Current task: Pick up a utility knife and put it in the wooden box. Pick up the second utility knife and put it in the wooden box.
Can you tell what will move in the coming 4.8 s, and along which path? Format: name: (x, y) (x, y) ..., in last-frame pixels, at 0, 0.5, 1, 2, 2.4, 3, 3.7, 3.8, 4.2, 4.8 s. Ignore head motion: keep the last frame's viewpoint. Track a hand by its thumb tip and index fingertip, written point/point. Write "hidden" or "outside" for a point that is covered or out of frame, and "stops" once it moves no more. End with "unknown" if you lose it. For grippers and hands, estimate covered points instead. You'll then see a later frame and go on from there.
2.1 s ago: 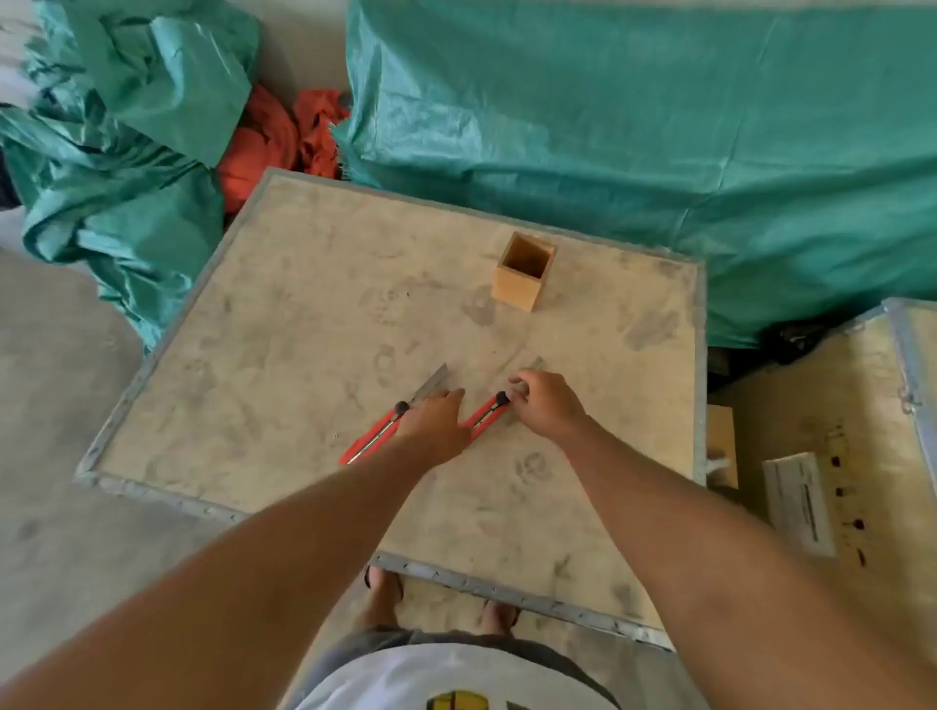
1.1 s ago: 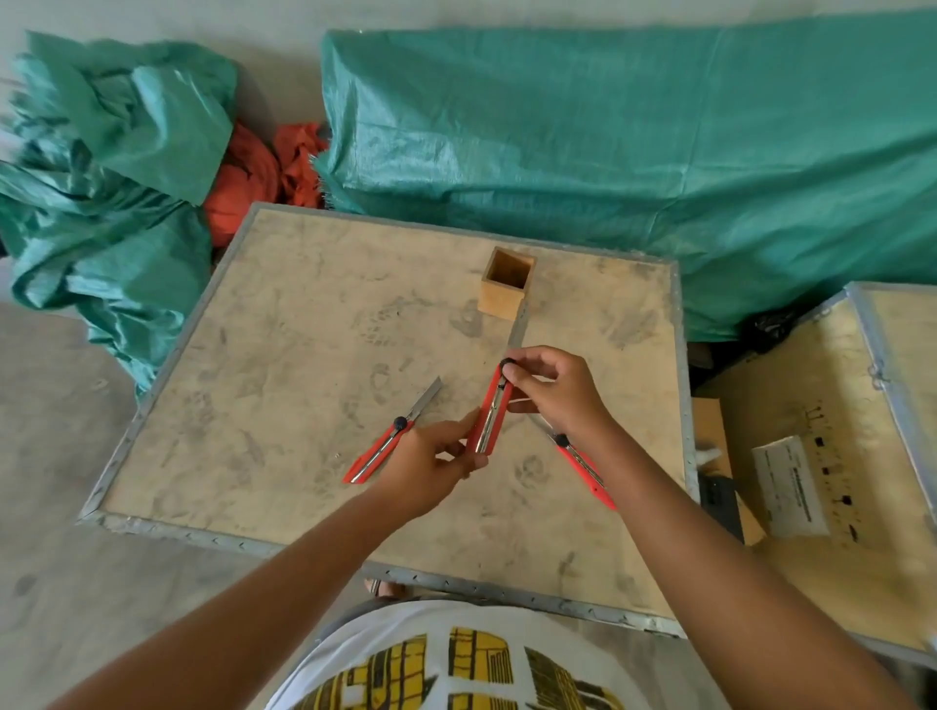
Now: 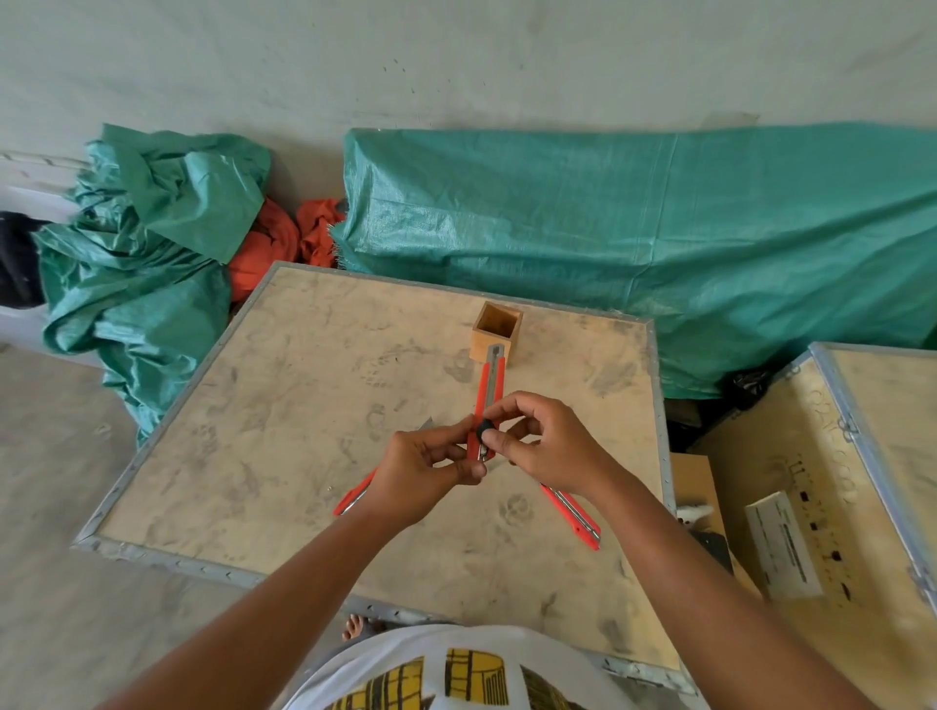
red utility knife: (488, 403) (493, 400) (505, 362) (512, 307) stops
red utility knife: (354, 495) (354, 495) (354, 495) (354, 495) (354, 495) (354, 495) (372, 480) (374, 472) (426, 409) (511, 377)
left hand: (480, 473)/(477, 422) (482, 475)/(482, 418) (491, 426)/(492, 376) (488, 328)/(479, 312) (488, 335)/(478, 321) (396, 438)/(390, 424) (360, 513)/(370, 493) (362, 505)/(368, 478) (407, 463)/(415, 417) (505, 435)/(501, 394)
right hand: (486, 434)/(484, 415) (489, 442)/(485, 419) (515, 369)/(510, 353) (518, 311)/(514, 300) (520, 330)/(519, 316) (428, 438)/(425, 428) (386, 461)/(385, 456) (390, 452)/(390, 445) (442, 381)/(442, 371) (516, 399)/(505, 386)

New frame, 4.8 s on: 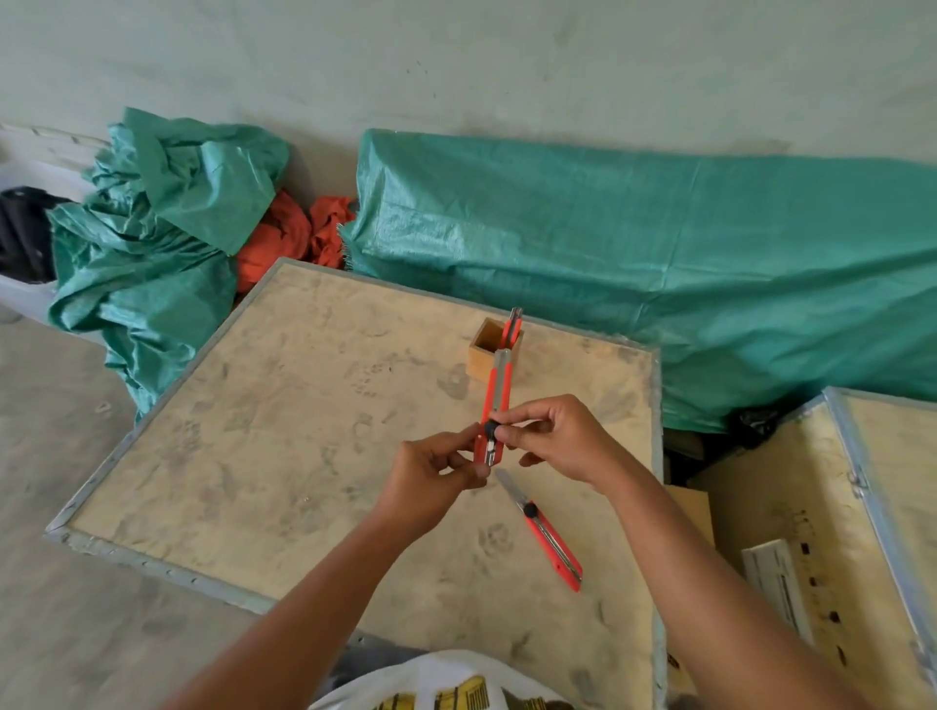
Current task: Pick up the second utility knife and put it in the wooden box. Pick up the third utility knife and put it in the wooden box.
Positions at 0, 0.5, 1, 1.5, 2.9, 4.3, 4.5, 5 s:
red utility knife: (495, 408) (500, 391) (499, 382) (510, 343) (494, 327) stops
red utility knife: (546, 536) (546, 536) (546, 536) (546, 536) (546, 536) (531, 542) (523, 516) (504, 427)
left hand: (484, 469)/(484, 425) (487, 454)/(487, 411) (486, 446)/(486, 403) (491, 396)/(495, 359) (490, 354)/(484, 334) (499, 481)/(508, 473) (497, 451)/(503, 440) (485, 472)/(490, 445)
right hand: (499, 433)/(488, 417) (492, 424)/(498, 410) (495, 419)/(493, 403) (513, 354)/(510, 340) (528, 366)/(525, 356) (530, 519)/(515, 508) (520, 488)/(510, 475) (513, 398)/(507, 375)

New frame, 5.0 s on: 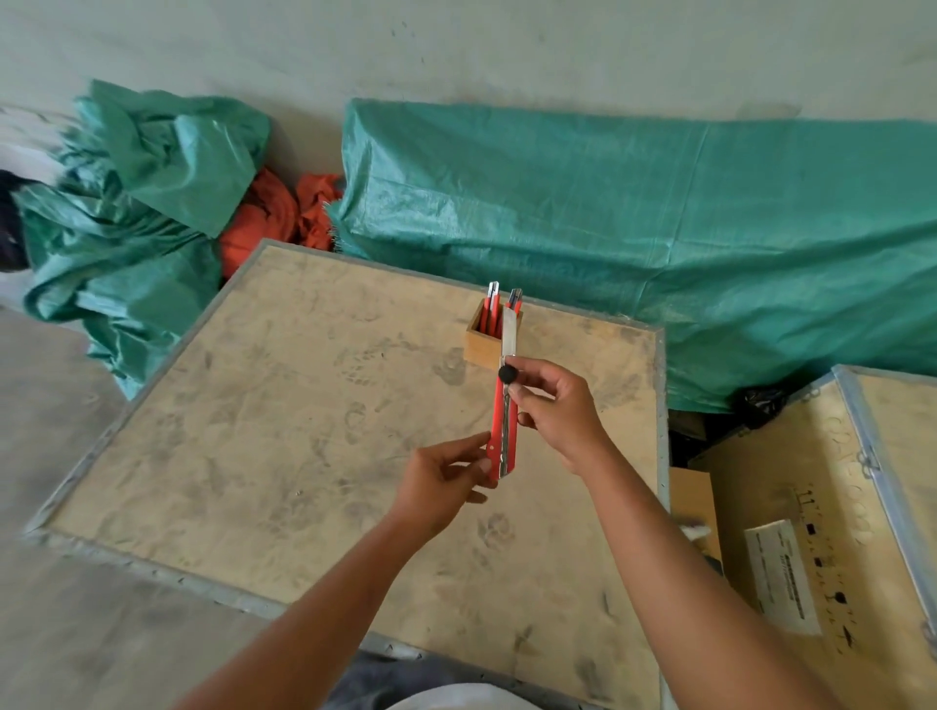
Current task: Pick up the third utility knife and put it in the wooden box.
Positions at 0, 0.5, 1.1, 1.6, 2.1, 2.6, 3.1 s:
red utility knife: (504, 416) (479, 390) (480, 381) (497, 359) (524, 286) (511, 301) (511, 305)
left hand: (484, 464)/(488, 435) (465, 438)/(469, 409) (463, 434)/(470, 401) (475, 410)/(485, 381) (492, 327)/(504, 306) (487, 332)/(484, 315) (492, 329)/(488, 308)
right hand: (513, 385)/(506, 360) (488, 431)/(479, 408) (477, 421)/(487, 412) (497, 381)/(501, 382) (533, 299)/(528, 282) (516, 318)/(510, 303) (518, 326)/(518, 305)

